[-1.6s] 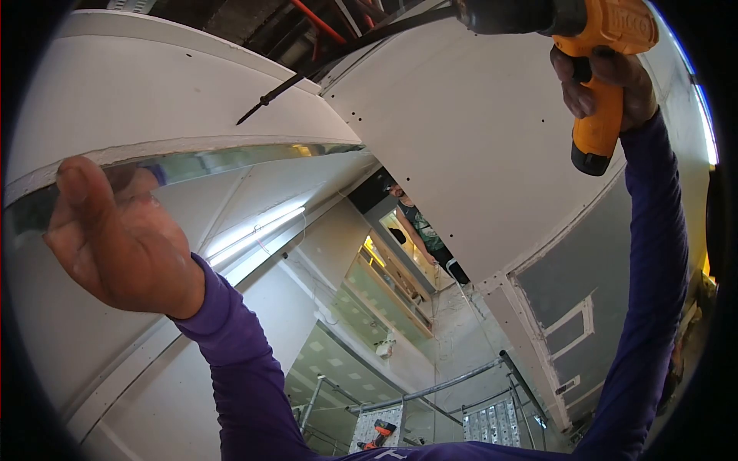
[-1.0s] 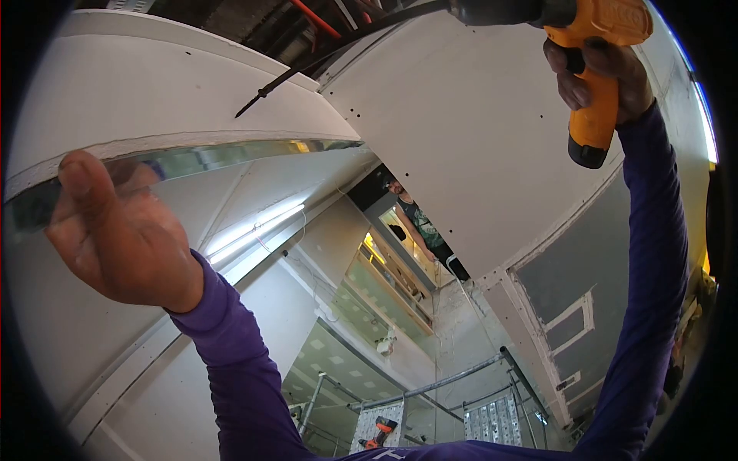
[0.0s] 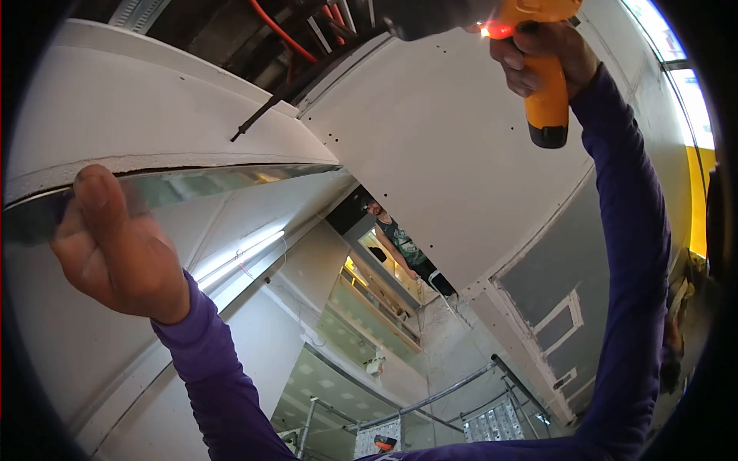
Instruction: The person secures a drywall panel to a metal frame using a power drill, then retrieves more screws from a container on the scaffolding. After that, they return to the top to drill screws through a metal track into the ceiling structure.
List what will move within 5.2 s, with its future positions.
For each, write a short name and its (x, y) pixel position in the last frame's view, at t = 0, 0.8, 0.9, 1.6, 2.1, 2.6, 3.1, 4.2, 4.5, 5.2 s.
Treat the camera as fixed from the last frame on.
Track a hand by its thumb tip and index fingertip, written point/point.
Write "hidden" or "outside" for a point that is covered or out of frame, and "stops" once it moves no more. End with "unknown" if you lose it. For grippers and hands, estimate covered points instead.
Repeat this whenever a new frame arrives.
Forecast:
orange cordless drill with long bit: (525, 14) (496, 0) outside outside (529, 11) (584, 414) outside hidden hidden hidden
left hand: (93, 171)/(126, 177) (95, 163)/(130, 171) (90, 165)/(130, 174) (95, 165)/(133, 179) (98, 162)/(129, 171) (364, 300)/(370, 283) (481, 405)/(488, 413) unknown
right hand: (523, 35)/(473, 28) (502, 34)/(459, 25) (506, 38)/(464, 24) (502, 38)/(469, 27) (529, 43)/(496, 17) (548, 413)/(571, 381) outside unknown

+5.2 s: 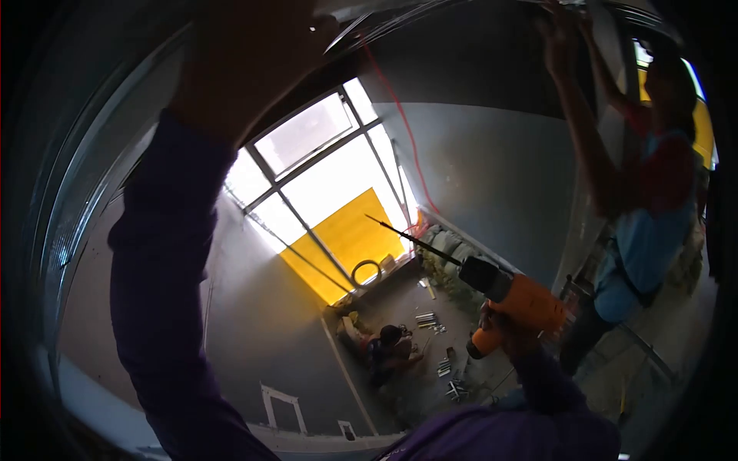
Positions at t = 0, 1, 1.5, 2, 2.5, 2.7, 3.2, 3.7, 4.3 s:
orange cordless drill with long bit: (525, 305) (455, 238) (411, 151) (387, 97) (384, 93) (384, 90) (385, 69) (384, 62) (376, 57)
black drywall screw: (372, 219) (308, 221) (362, 72) (424, 15) (431, 16) (430, 12) outside outside outside
left hand: (325, 18)/outside (494, 26)/outside outside outside outside outside outside outside outside
right hand: (495, 313)/(494, 299) (447, 255)/(433, 240) (420, 163)/(396, 155) (397, 106)/(372, 102) (394, 101)/(368, 94) (393, 97)/(369, 92) (388, 75)/(376, 73) (390, 72)/(376, 70) (383, 70)/(367, 59)

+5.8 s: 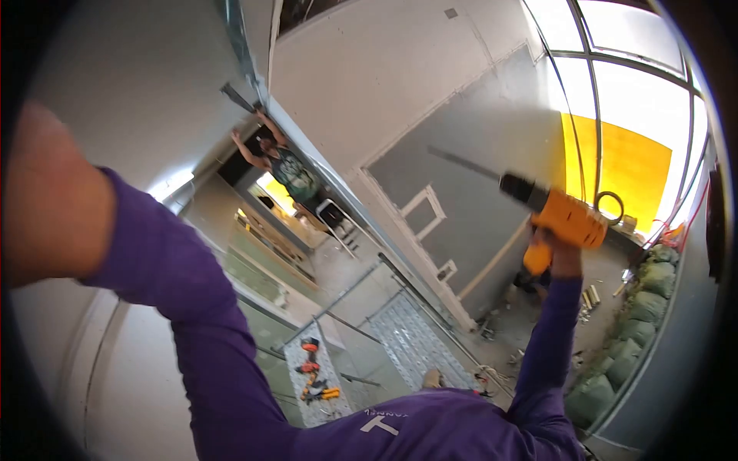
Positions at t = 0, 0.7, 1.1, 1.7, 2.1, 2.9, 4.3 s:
orange cordless drill with long bit: (563, 219) (459, 317) (349, 303) (298, 313) (292, 354) (301, 356) (309, 352)
right hand: (540, 232)/(539, 210) (456, 334)/(456, 324) (351, 313)/(350, 308) (301, 315)/(301, 314) (292, 347)/(289, 356) (302, 349)/(298, 359) (310, 345)/(306, 354)

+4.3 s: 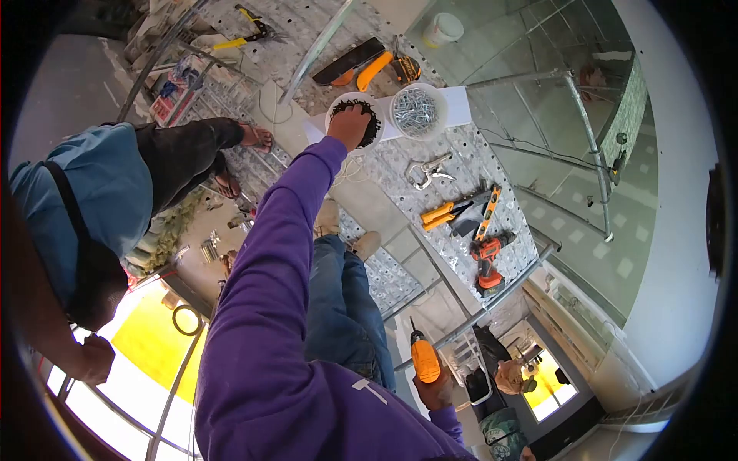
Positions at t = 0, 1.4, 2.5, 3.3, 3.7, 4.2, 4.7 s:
orange cordless drill with long bit: (424, 358) (457, 373) outside (559, 455) (579, 450) (551, 448) outside
handful of black screws: (355, 113) (291, 368) (249, 361) (239, 235) (224, 221) (207, 141) (79, 141)
left hand: (361, 127)/(364, 119) (287, 368)/(287, 362) (250, 359)/(251, 355) (247, 237)/(245, 228) (214, 207)/(222, 207) (196, 131)/(206, 124) (73, 124)/(77, 128)
right hand: (415, 376)/(434, 351) (453, 387)/(451, 373) outside outside/(542, 433) (553, 460)/(573, 424) (525, 453)/(537, 427) outside

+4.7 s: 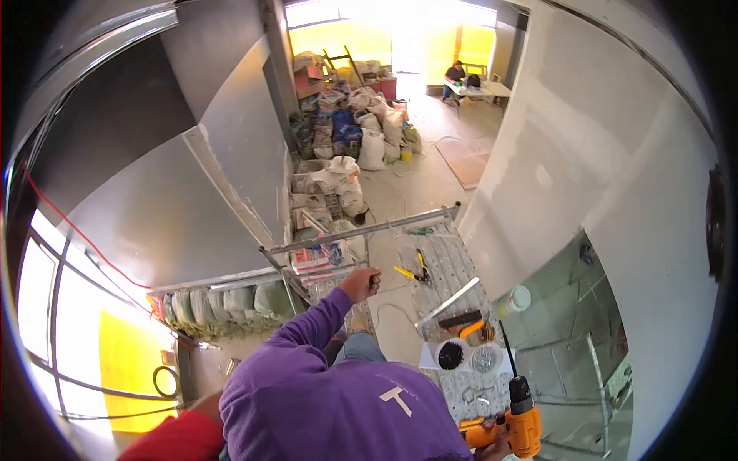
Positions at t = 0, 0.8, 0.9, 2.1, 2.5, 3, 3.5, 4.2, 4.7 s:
orange cordless drill with long bit: (521, 429) (352, 211) (335, 204) (213, 120) (209, 114) (168, 137) (142, 135) (122, 175) (100, 180)
handful of black screws: (374, 281) (263, 212) (248, 205) hidden hidden hidden hidden hidden hidden
black drywall screw: hidden (263, 198) (247, 193) hidden hidden (109, 165) (81, 155) (66, 189) (71, 128)
left hand: (376, 272)/(377, 276) (259, 199)/(264, 201) (240, 191)/(247, 194) (104, 163)/(107, 164) (88, 133)/(80, 140) (75, 88)/(67, 83) (79, 84)/(83, 52) (97, 38)/(113, 15) (116, 42)/(129, 28)
right hand: (504, 423)/(510, 415) (339, 228)/(337, 220) (322, 221)/(319, 212) (211, 124)/(202, 133) (206, 120)/(201, 117) (164, 146)/(159, 149) (139, 145)/(133, 145) (124, 179)/(116, 189) (104, 178)/(100, 187)

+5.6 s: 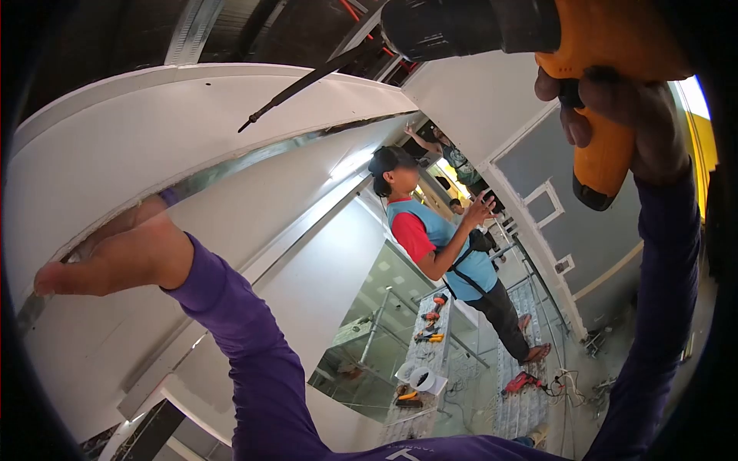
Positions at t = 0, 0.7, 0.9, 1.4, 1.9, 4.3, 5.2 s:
orange cordless drill with long bit: (600, 46) (570, 16) (562, 9) outside outside (549, 230) (478, 412)
black drywall screw: (244, 126) (237, 122) (238, 125) (231, 131) (229, 133) hidden hidden
left hand: (46, 280)/(37, 227) (49, 267)/(38, 229) (47, 265)/(38, 228) (55, 261)/(50, 236) (57, 265)/(53, 237) (195, 238)/(194, 222) (513, 316)/(518, 319)
right hand: (594, 78)/(547, 54) (565, 63)/(523, 39) (553, 58)/(511, 33) outside outside (551, 150)/(547, 100) (469, 403)/(482, 400)

